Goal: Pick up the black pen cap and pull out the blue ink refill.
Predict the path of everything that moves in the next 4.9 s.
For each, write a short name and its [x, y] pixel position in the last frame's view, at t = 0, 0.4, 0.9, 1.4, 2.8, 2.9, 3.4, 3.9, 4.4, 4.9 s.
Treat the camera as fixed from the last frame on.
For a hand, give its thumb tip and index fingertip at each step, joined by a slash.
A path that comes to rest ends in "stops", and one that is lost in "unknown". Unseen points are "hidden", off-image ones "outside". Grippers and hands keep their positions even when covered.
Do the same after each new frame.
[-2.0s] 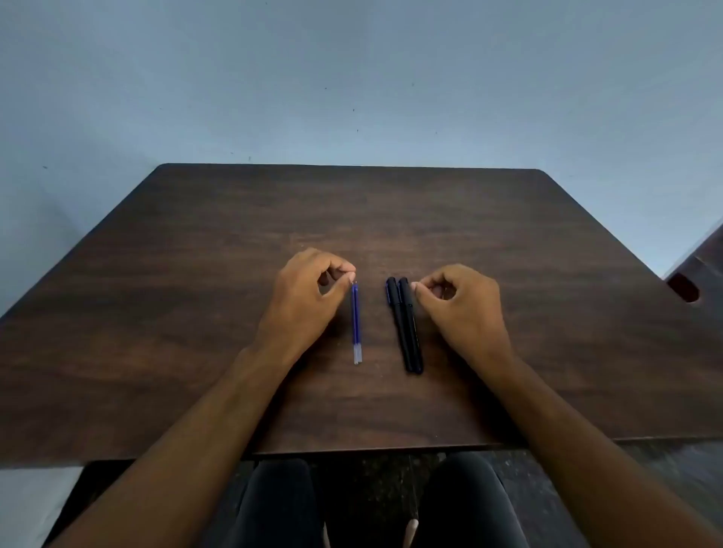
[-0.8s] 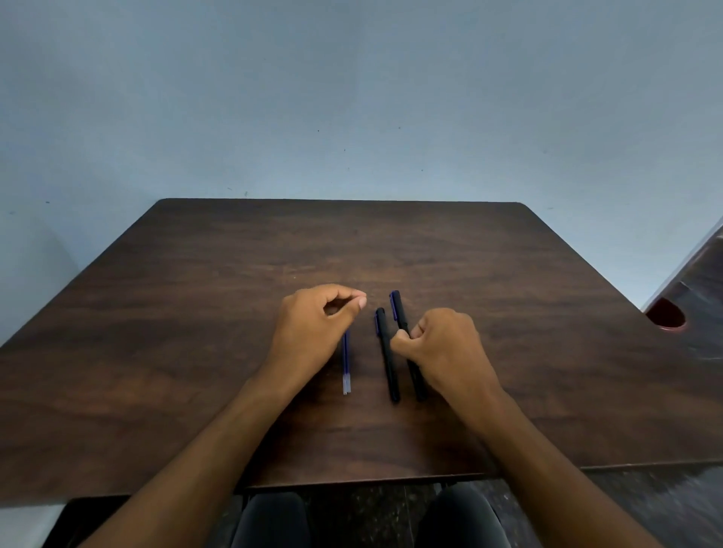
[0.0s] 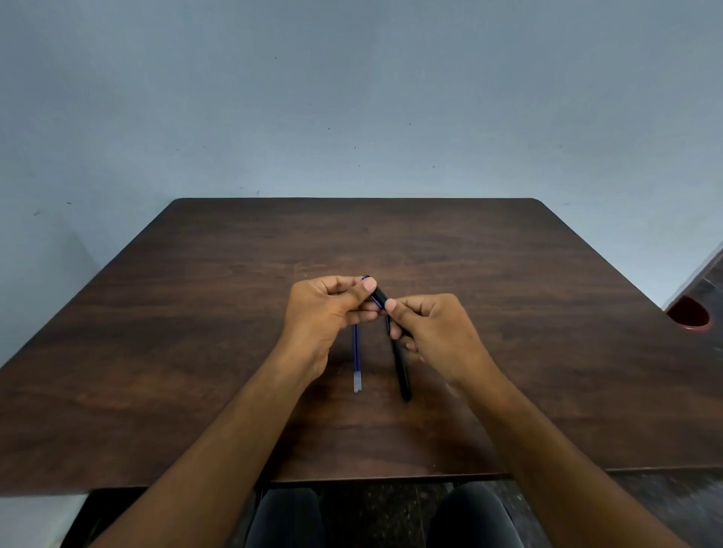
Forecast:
black pen body: [400, 324] [416, 337] hidden hidden [492, 349] [491, 353] [482, 359] [480, 359] [471, 363] [461, 368]
black pen cap: [375, 292] [372, 293] [368, 297] [363, 295] [428, 319] [426, 323] [418, 328] stops
black and blue pen tip section: hidden hidden hidden hidden [459, 303] [458, 307] [446, 312] [445, 313] [438, 318] [425, 322]
left hand: [371, 284]/[371, 285] [373, 283]/[378, 285] [370, 284]/[375, 293] [365, 282]/[366, 288] [434, 297]/[421, 301] [434, 304]/[420, 306] [435, 310]/[417, 307] [413, 309]/[410, 308] [410, 302]/[408, 303] [398, 324]/[395, 312]
right hand: [390, 300]/[383, 328] [390, 306]/[381, 323] [387, 306]/[392, 337] [388, 311]/[388, 335] [469, 321]/[465, 324] [469, 324]/[465, 328] [457, 329]/[454, 332] [454, 330]/[453, 334] [446, 332]/[445, 337] [434, 338]/[432, 343]

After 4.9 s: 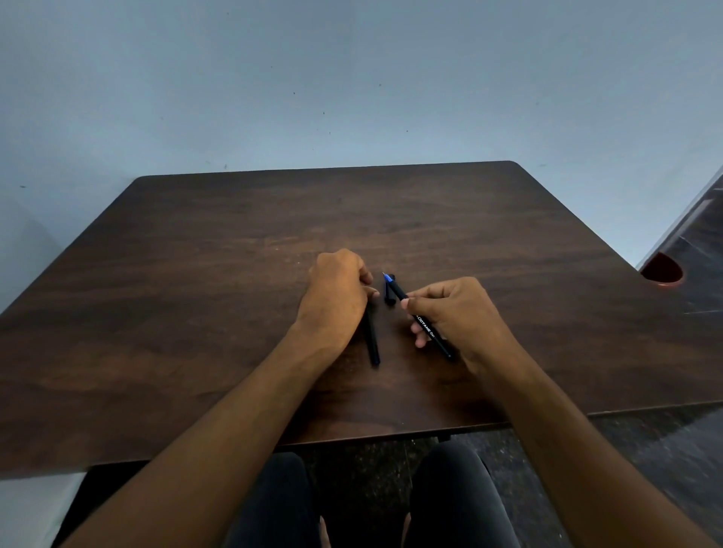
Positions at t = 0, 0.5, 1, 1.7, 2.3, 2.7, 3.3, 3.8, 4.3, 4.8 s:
black pen body: [430, 330] [422, 316] [402, 309] [399, 304] [398, 304] [400, 303] [401, 304] [402, 304] stops
black and blue pen tip section: [394, 287] [388, 271] [362, 264] [356, 264] [354, 262] [357, 257] stops
left hand: [370, 291]/[367, 280] [380, 261]/[383, 264] [368, 260]/[369, 261] [366, 250]/[356, 261] [362, 247]/[353, 258] [355, 263]/[364, 249] [362, 252]/[365, 250] [358, 254]/[367, 251] [359, 256]/[369, 246] [364, 245]/[361, 255]
right hand: [404, 302]/[403, 307] [404, 289]/[395, 296] [380, 283]/[374, 296] [375, 282]/[369, 288] [374, 278]/[367, 278] [377, 275]/[369, 276] [376, 276]/[370, 275] [377, 278]/[371, 273] [379, 277]/[373, 273] [381, 282]/[377, 264]

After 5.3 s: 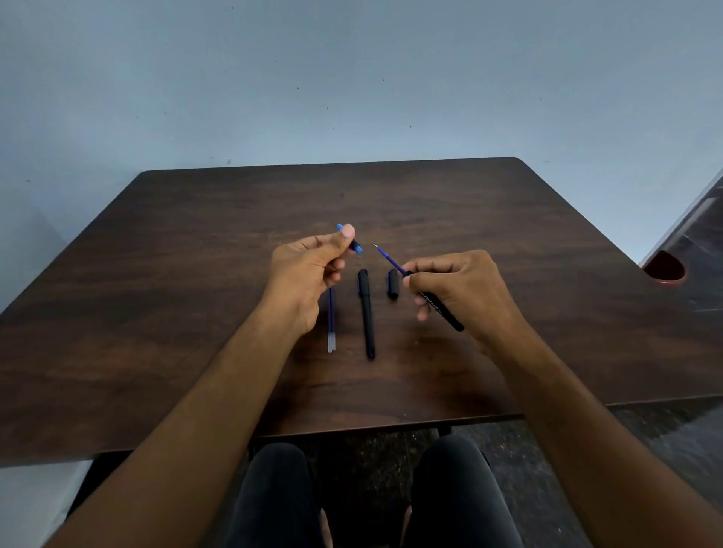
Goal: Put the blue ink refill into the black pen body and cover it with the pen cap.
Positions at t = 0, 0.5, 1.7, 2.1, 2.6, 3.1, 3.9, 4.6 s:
black pen body: [436, 303] [442, 306] [406, 309] [375, 311] [346, 308] [329, 283] [355, 283] [349, 282]
black and blue pen tip section: [350, 240] [392, 313] [385, 315] stops
blue ink refill: [392, 261] [405, 259] [381, 257] [362, 254] [373, 252] [368, 268] [452, 277] [469, 314]
left hand: [356, 233]/[354, 243] [408, 313]/[385, 299] [360, 269]/[353, 269] [366, 275]/[362, 269] [373, 291]/[363, 276] [352, 288]/[351, 269] [377, 285]/[377, 266] [371, 284]/[369, 265]
right hand: [411, 281]/[403, 278] [418, 276]/[412, 273] [387, 276]/[385, 273] [364, 275]/[363, 274] [363, 272]/[362, 275] [378, 266]/[374, 270] [448, 243]/[448, 250] [454, 280]/[466, 283]

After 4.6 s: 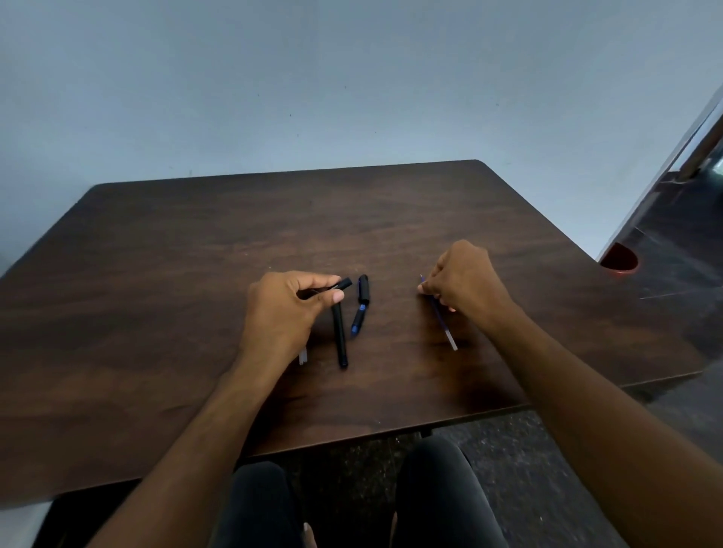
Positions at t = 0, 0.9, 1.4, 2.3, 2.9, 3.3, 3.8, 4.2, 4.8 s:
black pen body: [317, 290] [304, 292] [266, 290] [259, 296] [259, 296] [259, 297] [272, 296] stops
blue ink refill: [439, 315] [428, 317] [421, 316] [406, 314] stops
blue ink refill: [295, 334] [295, 334] [295, 334] [290, 327] [301, 340] [294, 298] [328, 250] [325, 253] [302, 270]
left hand: [340, 291]/[337, 273] [327, 290]/[322, 273] [288, 288]/[284, 271] [282, 291]/[277, 274] [281, 290]/[278, 274] [281, 291]/[279, 275] [287, 295]/[292, 277] [290, 295]/[291, 278] [284, 293]/[288, 276]
right hand: [424, 282]/[436, 285] [403, 287]/[425, 290] [348, 284]/[357, 290] [302, 307]/[318, 295] [305, 300]/[312, 295] [296, 280]/[320, 292] [352, 242]/[354, 252] [348, 246]/[345, 256] [314, 280]/[311, 287]

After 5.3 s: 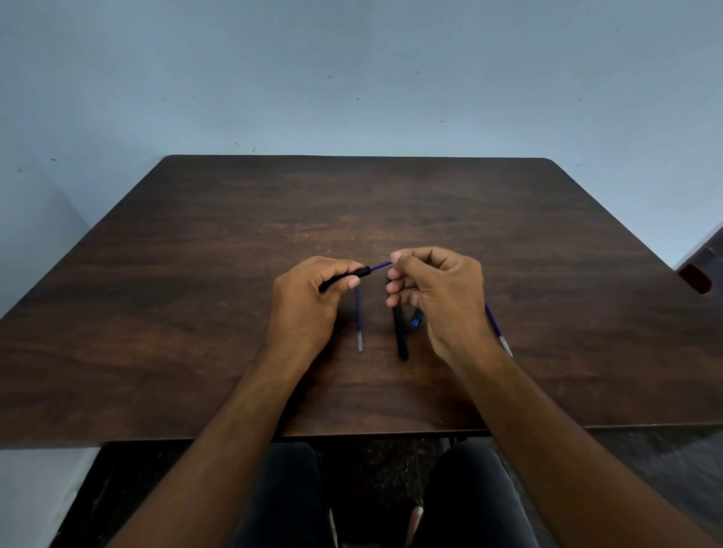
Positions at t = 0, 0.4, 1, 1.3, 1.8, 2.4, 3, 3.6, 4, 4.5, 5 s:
black pen body: [338, 278] [337, 277] [340, 279] [340, 279] [345, 278] [347, 279] [351, 281] stops
black and blue pen tip section: [417, 320] [417, 320] [417, 315] [429, 294] [434, 269] [429, 270] [407, 273] [393, 276] stops
right hand: [397, 255]/[393, 260] [389, 254]/[394, 263] [422, 319]/[400, 307] [421, 302]/[414, 288] [424, 272]/[418, 258] [418, 273]/[411, 263] [399, 281]/[391, 259] [383, 282]/[382, 267] [395, 283]/[401, 246] [401, 268]/[409, 285] [401, 285]/[401, 273]

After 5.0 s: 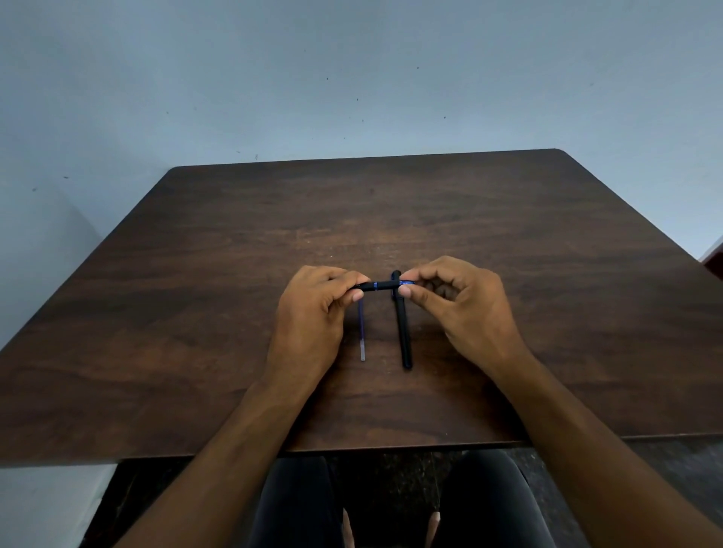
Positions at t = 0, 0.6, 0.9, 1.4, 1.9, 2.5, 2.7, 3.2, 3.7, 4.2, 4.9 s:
black pen cap: [426, 287] [426, 287] [426, 287] [426, 287] [426, 287] [426, 287] [426, 287] [426, 287] [426, 287] [430, 277] [429, 270]
right hand: [403, 290]/[402, 278] [402, 293]/[401, 275] [402, 282]/[403, 287] [401, 293]/[402, 282] [402, 293]/[401, 278] [404, 292]/[403, 276] [404, 292]/[403, 278] [409, 294]/[411, 275] [430, 266]/[443, 274] [422, 283]/[430, 276] [424, 271]/[431, 257]

